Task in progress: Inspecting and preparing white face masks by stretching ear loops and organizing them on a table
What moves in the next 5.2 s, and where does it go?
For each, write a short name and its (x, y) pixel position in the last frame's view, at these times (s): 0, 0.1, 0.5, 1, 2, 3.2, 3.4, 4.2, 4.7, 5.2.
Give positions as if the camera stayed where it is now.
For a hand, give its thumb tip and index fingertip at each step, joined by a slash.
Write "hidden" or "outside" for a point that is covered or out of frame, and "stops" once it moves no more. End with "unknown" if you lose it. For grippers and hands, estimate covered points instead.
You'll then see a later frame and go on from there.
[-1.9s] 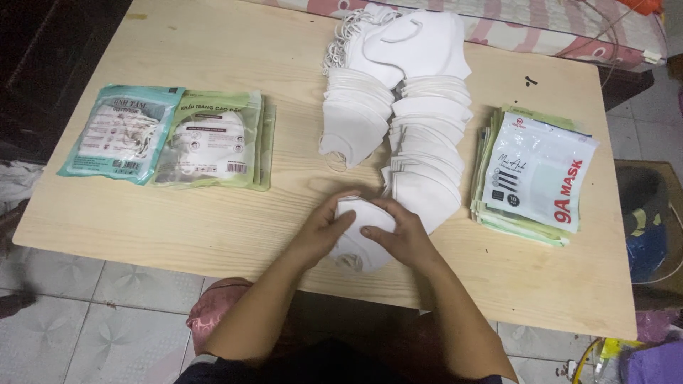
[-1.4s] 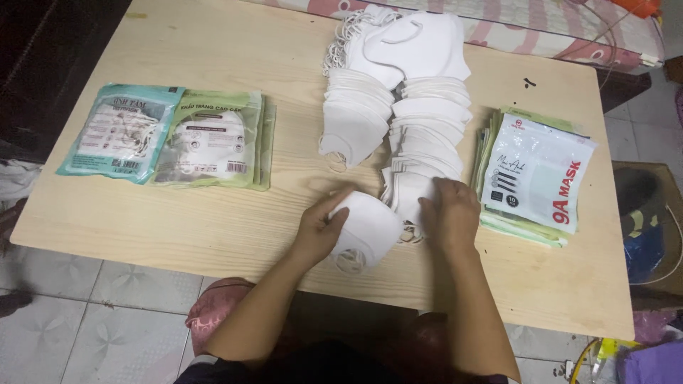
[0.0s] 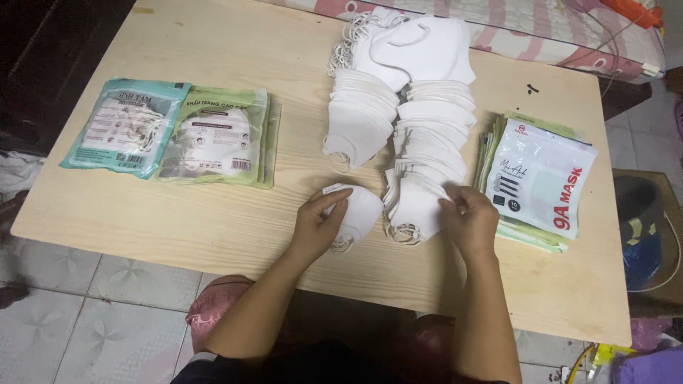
small stack of white face masks: (354, 214) (355, 214) (354, 213) (355, 212) (364, 226) (361, 230) (365, 228) (356, 225) (365, 228) (363, 224)
white face mask: (420, 206) (421, 205) (421, 201) (428, 200) (421, 196) (371, 227) hidden hidden hidden hidden
white face mask: hidden hidden hidden hidden hidden (429, 189) (421, 197) (399, 232) (373, 225) hidden
white face mask: hidden hidden hidden hidden hidden hidden hidden (431, 185) (431, 185) (421, 197)
left hand: (344, 200)/(351, 190) (345, 201)/(351, 191) (344, 202)/(351, 191) (345, 202)/(352, 190) (351, 198)/(355, 210) (353, 208)/(362, 214) (351, 205)/(359, 209) (348, 204)/(357, 202) (353, 209)/(361, 205) (348, 203)/(356, 200)
right hand: (440, 201)/(447, 197) (443, 200)/(449, 197) (453, 193)/(458, 193) (462, 190)/(458, 185) (424, 193)/(445, 171) (397, 209)/(400, 199) (427, 196)/(438, 181) (408, 217)/(418, 207) (404, 205)/(409, 193) (436, 196)/(447, 186)

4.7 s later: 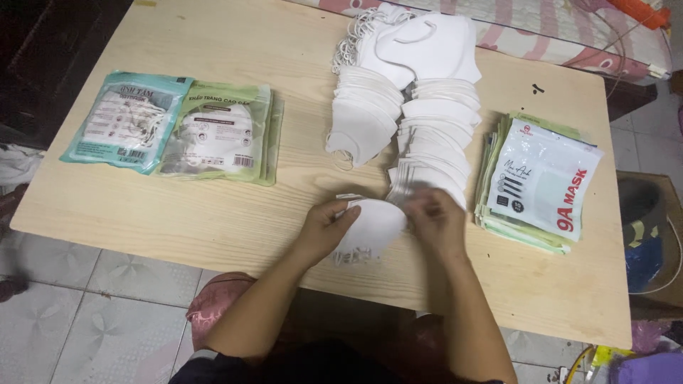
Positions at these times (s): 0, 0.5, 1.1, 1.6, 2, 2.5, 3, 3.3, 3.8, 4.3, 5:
small stack of white face masks: (367, 228) (364, 224) (368, 234) (354, 215) (360, 215) (363, 209) (362, 222) (365, 222) (369, 231) (363, 220) (344, 236)
white face mask: (433, 186) (424, 197) (386, 233) hidden hidden hidden hidden hidden hidden hidden hidden
left hand: (354, 208)/(363, 205) (351, 203)/(358, 200) (356, 211)/(362, 210) (335, 194)/(336, 182) (322, 182)/(339, 183) (316, 174)/(341, 177) (315, 176)/(336, 175) (348, 180)/(367, 188) (361, 229)/(366, 208) (340, 186)/(348, 179) (328, 182)/(339, 202)
right hand: (406, 205)/(412, 193) (438, 197)/(450, 187) (390, 222)/(399, 208) (383, 239)/(369, 201) (373, 236)/(375, 214) (370, 226)/(373, 223) (374, 215)/(374, 211) (385, 220)/(381, 206) (396, 227)/(407, 184) (371, 220)/(379, 208) (363, 247)/(363, 227)

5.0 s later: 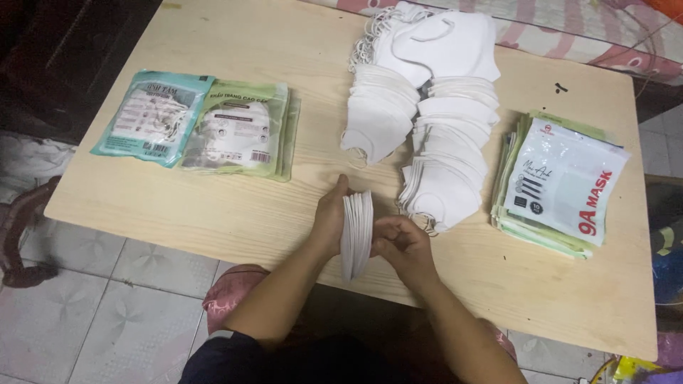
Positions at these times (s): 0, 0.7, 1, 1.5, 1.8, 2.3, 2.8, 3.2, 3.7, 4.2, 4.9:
small stack of white face masks: (356, 231) (360, 232) (361, 231) (363, 240) stops
right hand: (375, 242)/(376, 223) (374, 241)/(369, 226) (377, 239)/(378, 215) (387, 233)/(379, 223) (386, 234)/(381, 218) (378, 240)/(380, 223) (384, 236)/(384, 215) (379, 242)/(383, 220) (381, 238)/(379, 225) (381, 236)/(376, 223) (389, 232)/(382, 215)

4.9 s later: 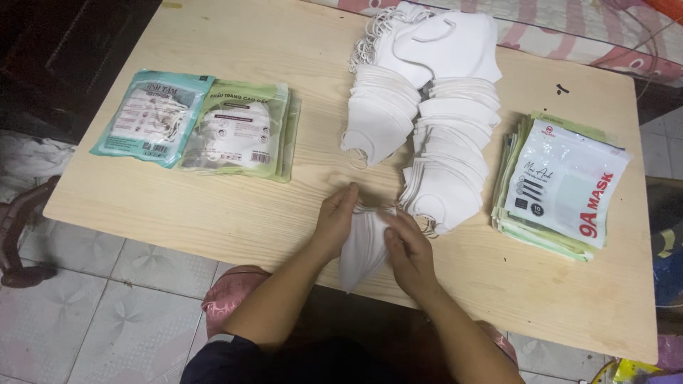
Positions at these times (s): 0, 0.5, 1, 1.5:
small stack of white face masks: (363, 244) (363, 243) (362, 241) (383, 211)
left hand: (352, 183)/(357, 204) (351, 182)/(358, 203) (350, 182)/(357, 203) (353, 193)/(333, 166)
right hand: (390, 233)/(383, 215) (381, 236)/(384, 211) (379, 240)/(382, 214) (411, 227)/(424, 204)

